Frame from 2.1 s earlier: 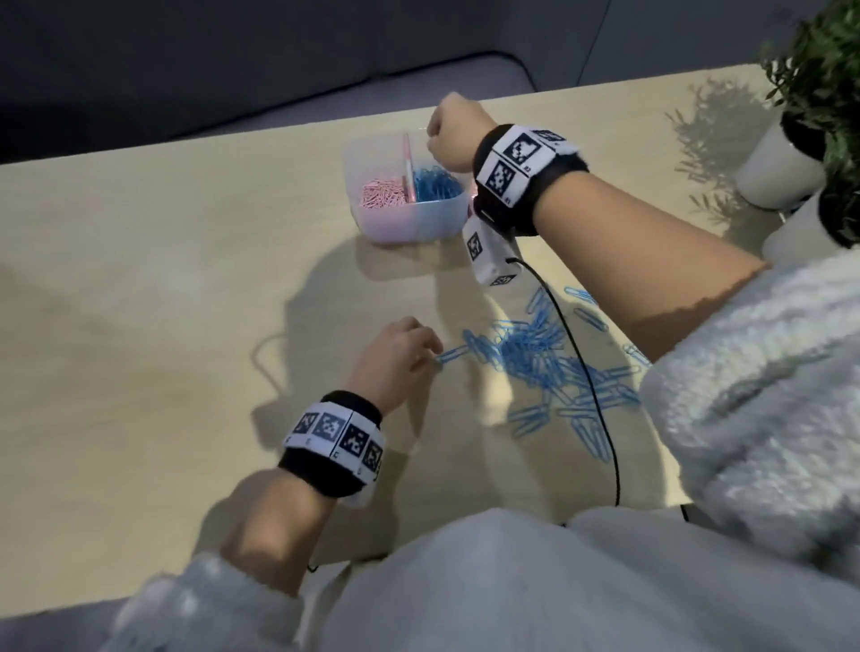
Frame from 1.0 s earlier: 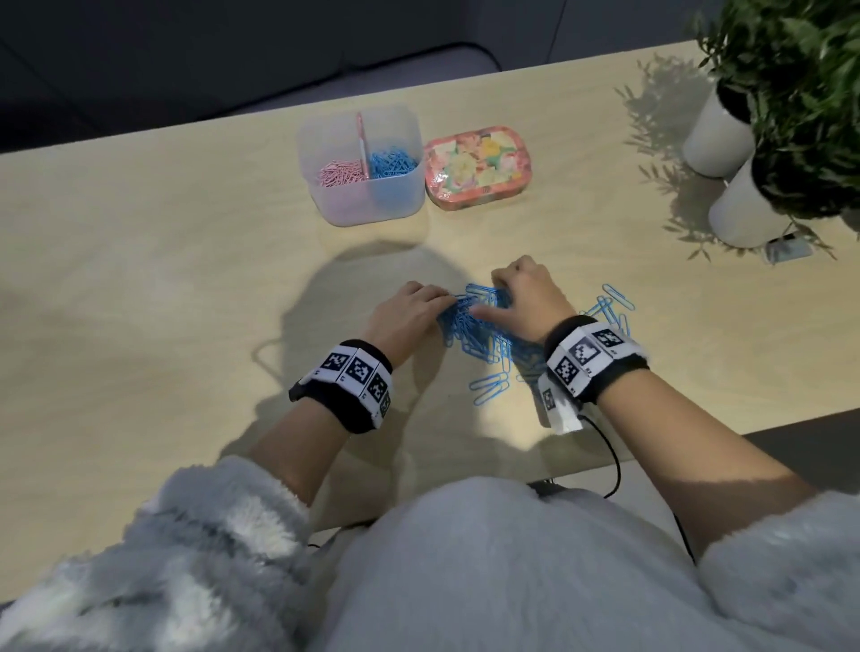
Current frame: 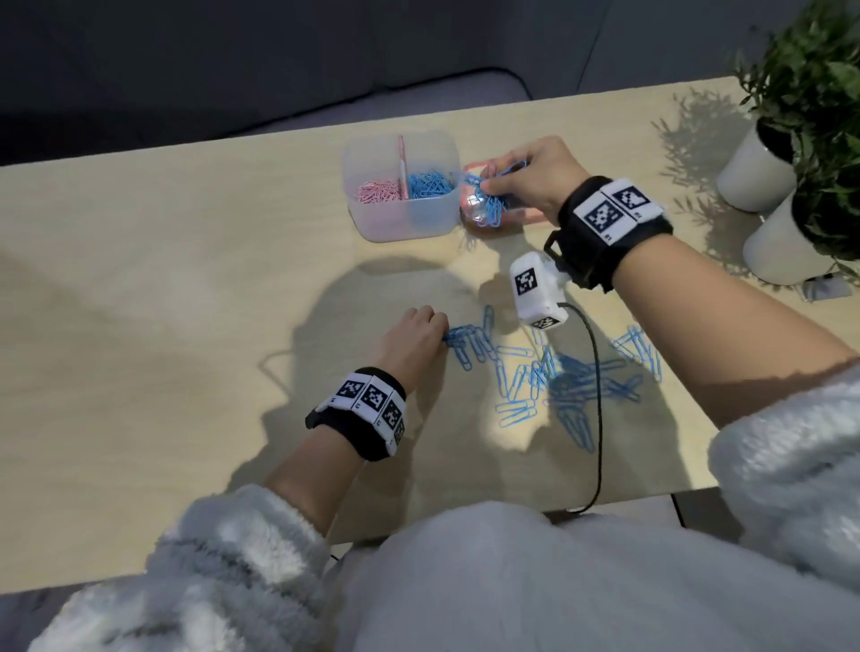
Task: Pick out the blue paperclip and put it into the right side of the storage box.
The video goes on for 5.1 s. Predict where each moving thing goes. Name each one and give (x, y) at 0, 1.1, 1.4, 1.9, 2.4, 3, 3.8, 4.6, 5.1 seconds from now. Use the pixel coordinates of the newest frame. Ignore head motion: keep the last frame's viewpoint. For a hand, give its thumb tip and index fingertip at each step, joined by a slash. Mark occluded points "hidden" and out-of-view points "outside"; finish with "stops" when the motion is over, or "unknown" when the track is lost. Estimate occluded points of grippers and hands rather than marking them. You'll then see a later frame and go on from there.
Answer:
small bunch of blue paperclips: (456, 339) (446, 314) (435, 173) hidden hidden hidden hidden hidden hidden
bunch of blue paperclips: hidden hidden hidden (536, 365) (516, 353) (510, 339) (452, 141) hidden hidden
left hand: (442, 336)/(438, 329) (441, 317)/(437, 311) (429, 185)/(425, 190) (453, 213)/(451, 210) (510, 422)/(498, 332) (491, 354)/(505, 322) (442, 334)/(447, 312) (439, 157)/(435, 151) (472, 391)/(465, 334)
right hand: (481, 194)/(487, 184) (612, 354)/(625, 349) (558, 345)/(556, 331) (585, 432)/(596, 374) (569, 416)/(585, 347) (533, 351)/(530, 336) (438, 162)/(453, 156) (561, 254)/(545, 256) (484, 357)/(508, 321)

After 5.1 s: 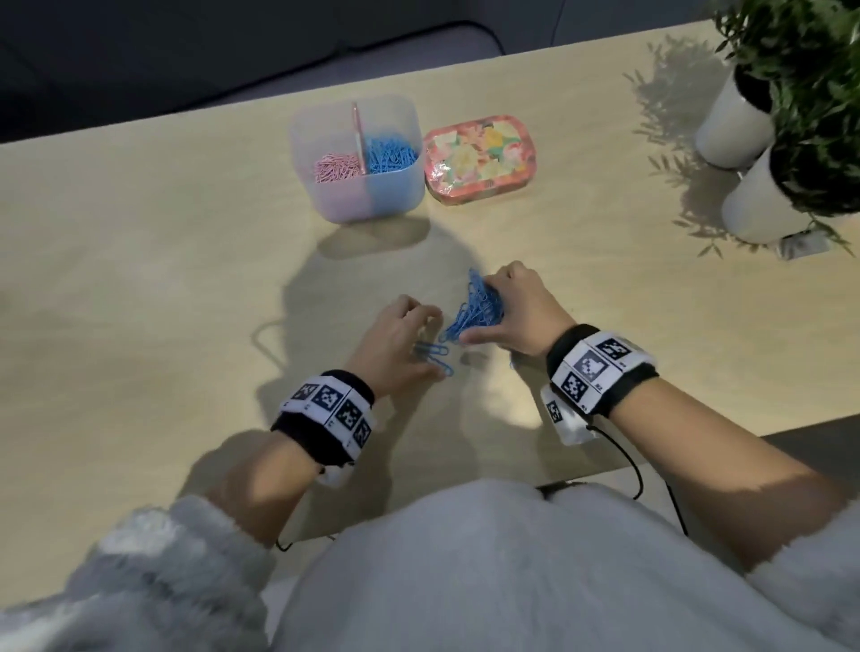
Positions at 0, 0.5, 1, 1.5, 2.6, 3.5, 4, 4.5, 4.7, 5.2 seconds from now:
bunch of blue paperclips: (477, 309) (461, 320) (476, 299) (398, 123) hidden hidden hidden hidden hidden hidden
small bunch of blue paperclips: hidden hidden hidden (446, 302) (446, 302) (477, 328) (403, 211) (386, 117) hidden hidden
few blue paperclips: hidden hidden hidden (520, 347) (522, 347) (513, 336) (474, 314) (476, 308) (468, 194) hidden
left hand: (447, 375)/(437, 316) (446, 333)/(448, 315) (430, 322)/(431, 316) (395, 325)/(409, 315) (457, 331)/(416, 282) (457, 317)/(466, 310) (410, 184)/(409, 177) (399, 139)/(386, 127) (362, 117)/(375, 114) (307, 151)/(321, 161)
right hand: (458, 340)/(482, 300) (477, 327)/(469, 316) (493, 306)/(489, 295) (395, 142)/(408, 128) (525, 377)/(519, 304) (523, 341)/(515, 340) (454, 321)/(469, 315) (467, 318)/(482, 318) (458, 208)/(450, 213) (448, 83)/(431, 84)

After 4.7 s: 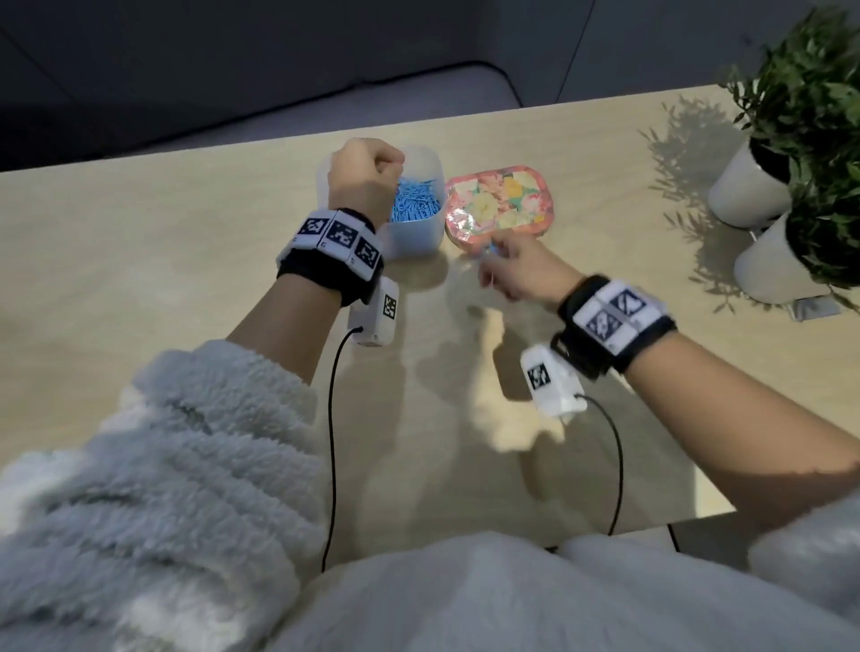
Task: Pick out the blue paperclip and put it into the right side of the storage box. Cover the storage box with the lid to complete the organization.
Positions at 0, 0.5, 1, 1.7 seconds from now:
pink floral lid: (499, 206) (499, 206) (502, 211) (391, 221)
translucent storage box: (387, 203) (382, 203) (385, 214) (396, 273)
left hand: (389, 168)/(401, 164) (334, 198)/(346, 207) (341, 210)/(348, 209) (322, 237)/(305, 225)
right hand: (479, 258)/(471, 263) (474, 139)/(457, 138) (507, 216)/(564, 181) (410, 190)/(433, 159)

